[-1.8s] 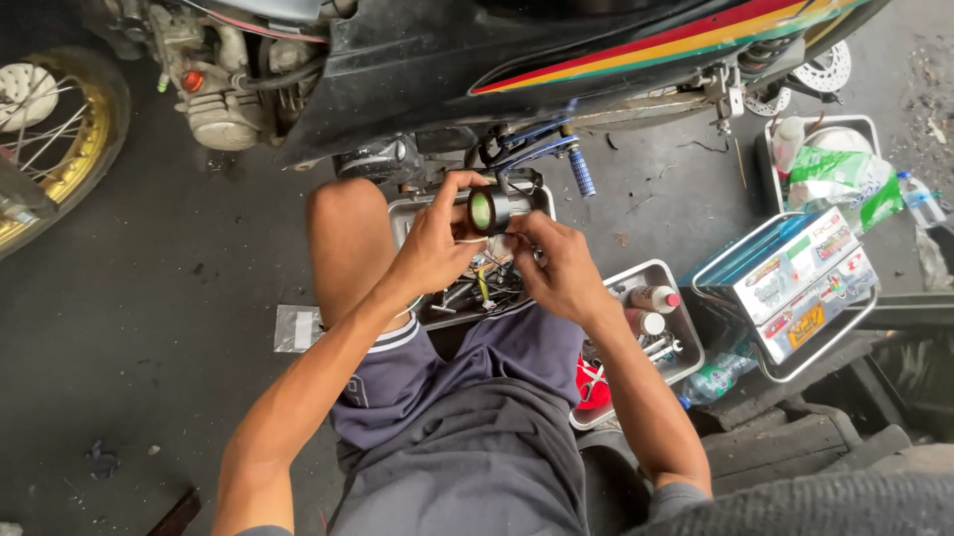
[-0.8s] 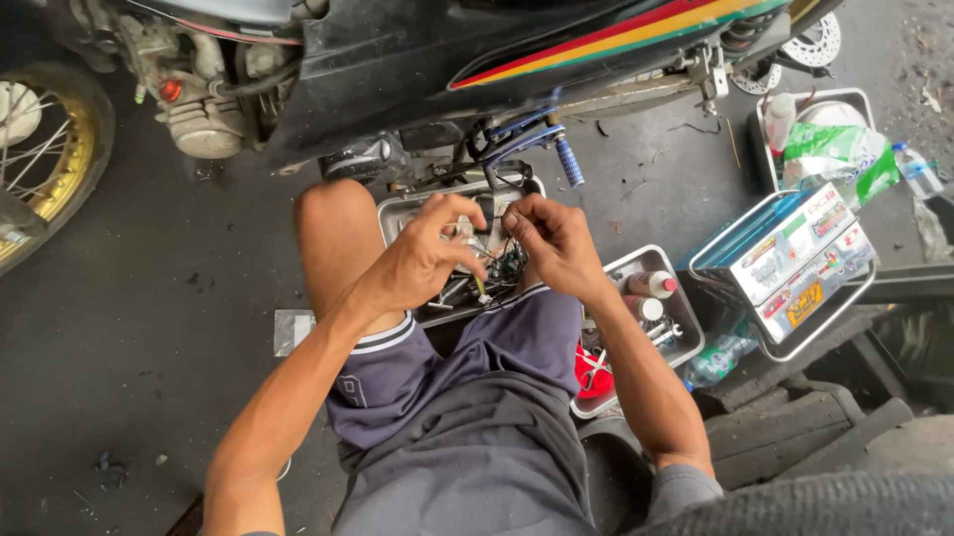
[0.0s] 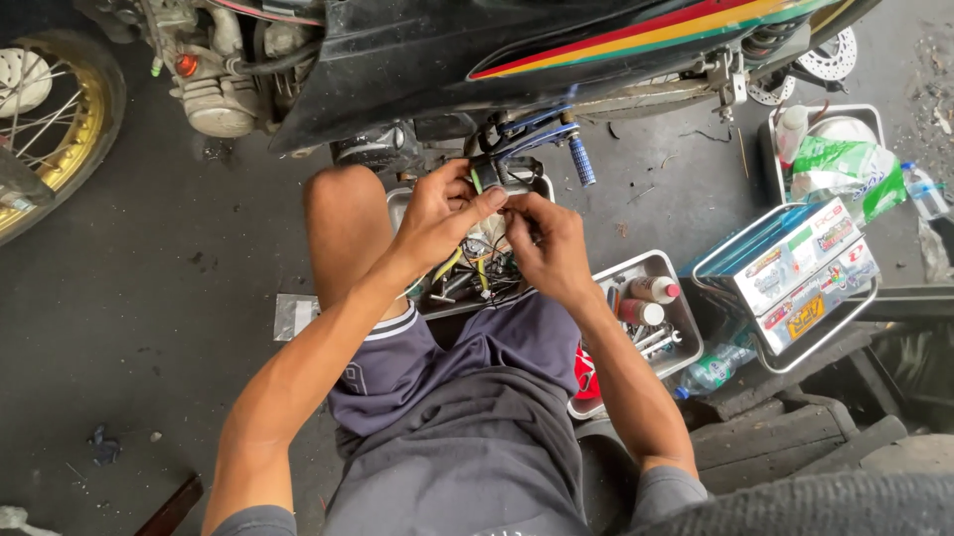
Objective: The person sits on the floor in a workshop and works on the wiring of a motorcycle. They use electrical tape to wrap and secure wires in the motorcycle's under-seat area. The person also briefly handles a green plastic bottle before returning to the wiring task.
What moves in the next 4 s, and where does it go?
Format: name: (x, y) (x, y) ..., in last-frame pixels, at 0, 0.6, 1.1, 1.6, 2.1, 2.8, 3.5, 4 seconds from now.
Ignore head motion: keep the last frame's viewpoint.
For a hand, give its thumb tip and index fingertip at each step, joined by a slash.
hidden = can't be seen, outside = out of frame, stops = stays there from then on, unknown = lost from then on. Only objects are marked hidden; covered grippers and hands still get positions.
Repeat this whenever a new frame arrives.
black electrical tape roll: (484, 176) (494, 200) (486, 205) (480, 235) (498, 244) (482, 193) (489, 212) (485, 213)
spliced white and black wire: (495, 213) (480, 227) (482, 234) (500, 219) (475, 229) stops
left hand: (506, 193)/(496, 169) (480, 231)/(495, 168) (480, 223)/(484, 147) (497, 268)/(503, 210) (465, 232)/(511, 221) (504, 232)/(496, 159) (475, 204)/(493, 179) (477, 199)/(476, 151)
right hand: (511, 216)/(502, 217) (492, 231)/(503, 249) (489, 239)/(492, 245) (516, 219)/(508, 231) (497, 233)/(493, 238) (498, 226)/(495, 222) (492, 237)/(498, 251) (494, 235)/(493, 245)

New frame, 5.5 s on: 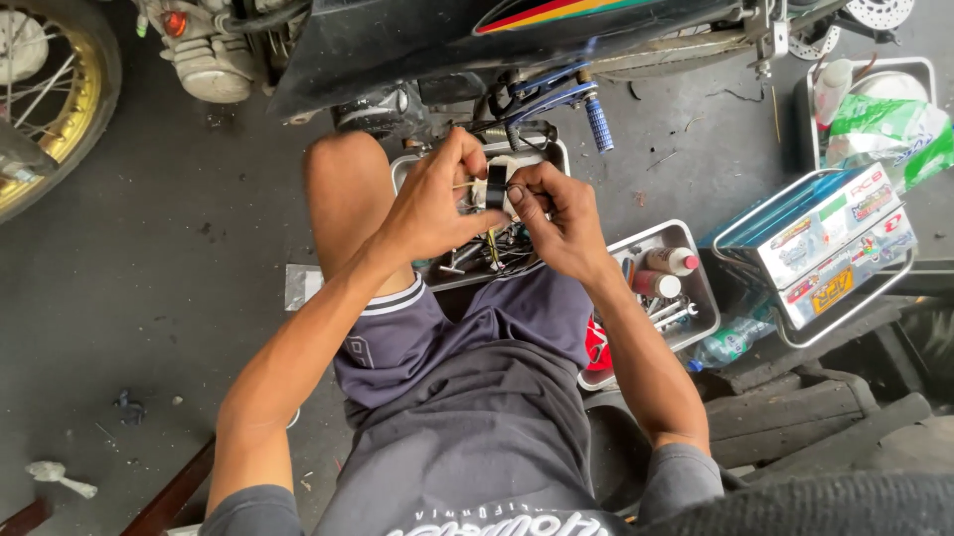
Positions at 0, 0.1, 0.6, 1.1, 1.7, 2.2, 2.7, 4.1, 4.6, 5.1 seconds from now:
black electrical tape roll: (496, 188) (500, 168) (489, 193) (522, 206) (484, 151) (469, 182) (479, 184) hidden (444, 156) (441, 162)
green bottle with straw: hidden hidden hidden hidden outside outside outside (574, 156) (435, 261) (433, 307)
spliced white and black wire: (477, 183) (482, 195) (512, 191) (508, 188) (504, 185) (490, 192) (505, 185) hidden hidden (472, 170)
left hand: (502, 221)/(481, 170) (495, 193)/(492, 112) (504, 236)/(507, 154) (497, 209)/(511, 200) (500, 212)/(486, 105) (490, 196)/(489, 161) (492, 204)/(494, 166) (483, 195)/(475, 152) (470, 164)/(458, 140) (467, 171)/(457, 143)
right hand: (516, 189)/(510, 197) (499, 208)/(505, 209) (527, 187)/(525, 201) (540, 189)/(535, 190) (522, 188)/(520, 190) outside outside (530, 194)/(570, 146) (425, 281)/(453, 216) (419, 311)/(437, 247)

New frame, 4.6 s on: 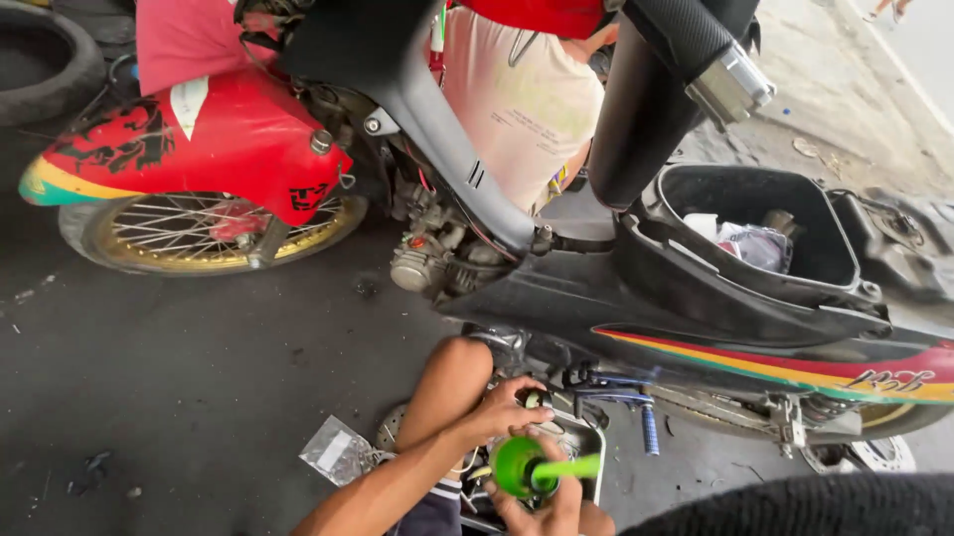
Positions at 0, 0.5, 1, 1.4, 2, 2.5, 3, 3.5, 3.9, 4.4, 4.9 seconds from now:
black electrical tape roll: (532, 398) (531, 400) (530, 404) (527, 404) (520, 398) (502, 367) (513, 370) (502, 381) (490, 382) (533, 365) (548, 387)
green bottle with straw: (522, 466) (540, 489) (585, 493) (584, 503) (523, 505) (545, 499) outside outside outside outside outside
spliced white and black wire: hidden (551, 418) (550, 419) (550, 419) (536, 412) (509, 388) (490, 394) (479, 396) (470, 403) (516, 391) (529, 409)
left hand: (551, 413)/(546, 392) (550, 416)/(546, 393) (547, 420)/(546, 397) (548, 420)/(541, 394) (535, 413)/(528, 381) (508, 363)/(508, 353) (519, 364)/(510, 354) (508, 377)/(492, 377) (485, 387)/(480, 364) (537, 373)/(521, 347) unknown
right hand: (489, 485)/(534, 442) (498, 500)/(539, 453) (526, 498)/(578, 460) (529, 504)/(582, 467) (479, 514)/(532, 470) (519, 502)/(548, 477) outside outside outside outside outside

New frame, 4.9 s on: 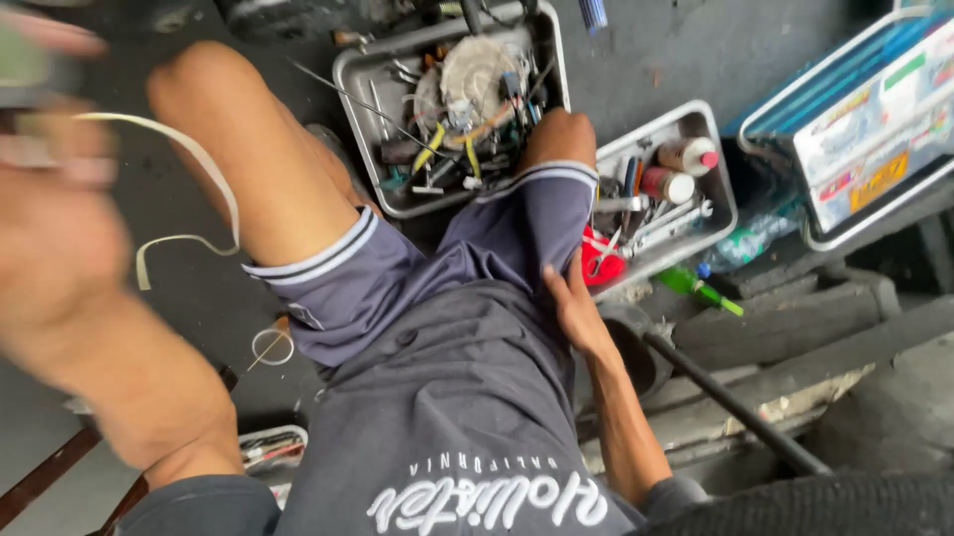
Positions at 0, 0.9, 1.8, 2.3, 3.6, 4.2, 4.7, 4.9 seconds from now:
black electrical tape roll: (354, 78) (433, 124) (436, 120) (438, 103) (437, 89) (456, 86) (464, 172) (441, 124)
spliced white and black wire: (351, 138) (415, 167) (406, 156) (442, 120) (426, 140) (421, 117) (419, 138) (417, 139)
right hand: (542, 265)/(572, 245) (452, 184)/(461, 202) (449, 164)/(459, 174) (484, 130)/(473, 133) (459, 146)/(463, 145) (477, 144)/(471, 152) (476, 123)/(460, 117) (475, 132)/(456, 118)

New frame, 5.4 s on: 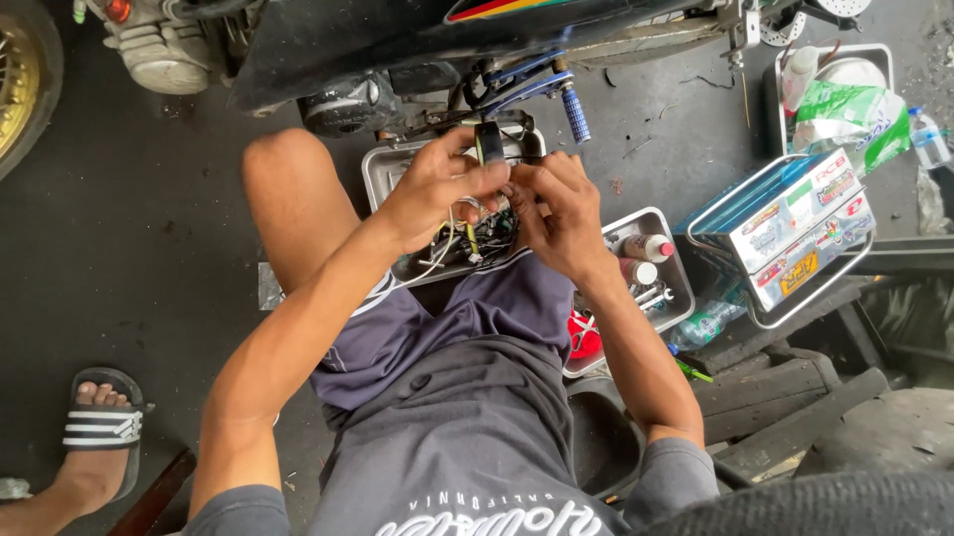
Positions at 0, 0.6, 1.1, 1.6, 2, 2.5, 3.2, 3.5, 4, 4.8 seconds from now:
black electrical tape roll: (487, 144) (508, 189) (505, 175) (487, 140) (468, 134) (511, 205) (481, 163) (480, 217) (493, 198) (484, 154)
spliced white and black wire: (474, 201) (471, 183) (482, 184) (500, 172) (498, 165) (473, 190) (505, 182) (505, 182) (498, 177) (474, 193)
left hand: (505, 176)/(497, 137) (489, 168)/(489, 123) (507, 208)/(515, 119) (507, 162)/(487, 113) (493, 177)/(481, 137) (479, 181)/(506, 186) (500, 195)/(486, 143) (486, 238)/(484, 185) (458, 222)/(496, 229) (498, 157)/(498, 161)
right hand: (506, 184)/(507, 180) (514, 194)/(516, 211) (522, 175)/(513, 174) (518, 172)/(508, 168) (505, 173)/(502, 181) (505, 180)/(509, 197) (504, 193)/(510, 203) (510, 184)/(516, 197) (504, 186)/(507, 193) (502, 185)/(497, 183)

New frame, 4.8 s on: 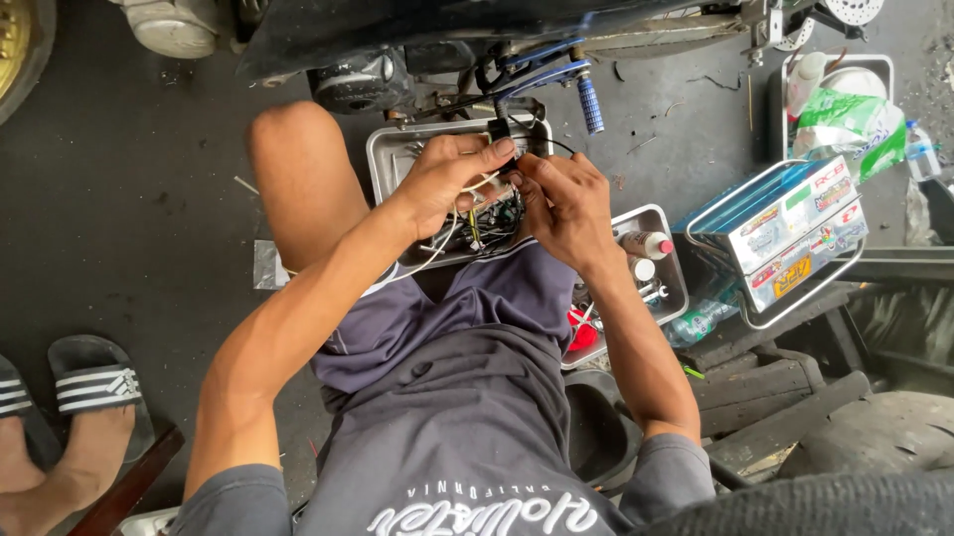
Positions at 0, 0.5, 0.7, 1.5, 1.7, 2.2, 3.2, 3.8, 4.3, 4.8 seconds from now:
black electrical tape roll: (501, 138) (510, 160) (514, 171) (491, 155) (479, 135) (501, 159) (515, 205) (501, 142) (506, 150) (493, 161)
spliced white and black wire: (489, 179) (492, 164) (473, 187) (487, 187) (483, 186) (494, 195) (500, 180) (482, 208) (496, 189) (506, 184)
left hand: (517, 143)/(514, 147) (503, 192)/(483, 173) (489, 185)/(515, 128) (504, 194)/(492, 111) (501, 150)/(490, 123) (502, 168)/(496, 112) (508, 220)/(511, 187) (522, 162)/(505, 116) (498, 176)/(503, 121) (495, 200)/(498, 114)
right hand: (519, 172)/(514, 170) (523, 180)/(515, 189) (522, 186)/(513, 193) (511, 184)/(513, 182) (505, 180)/(506, 181) (516, 194)/(516, 208) (522, 174)/(513, 170) (509, 181)/(507, 178) (508, 189)/(506, 198) (513, 180)/(513, 185)

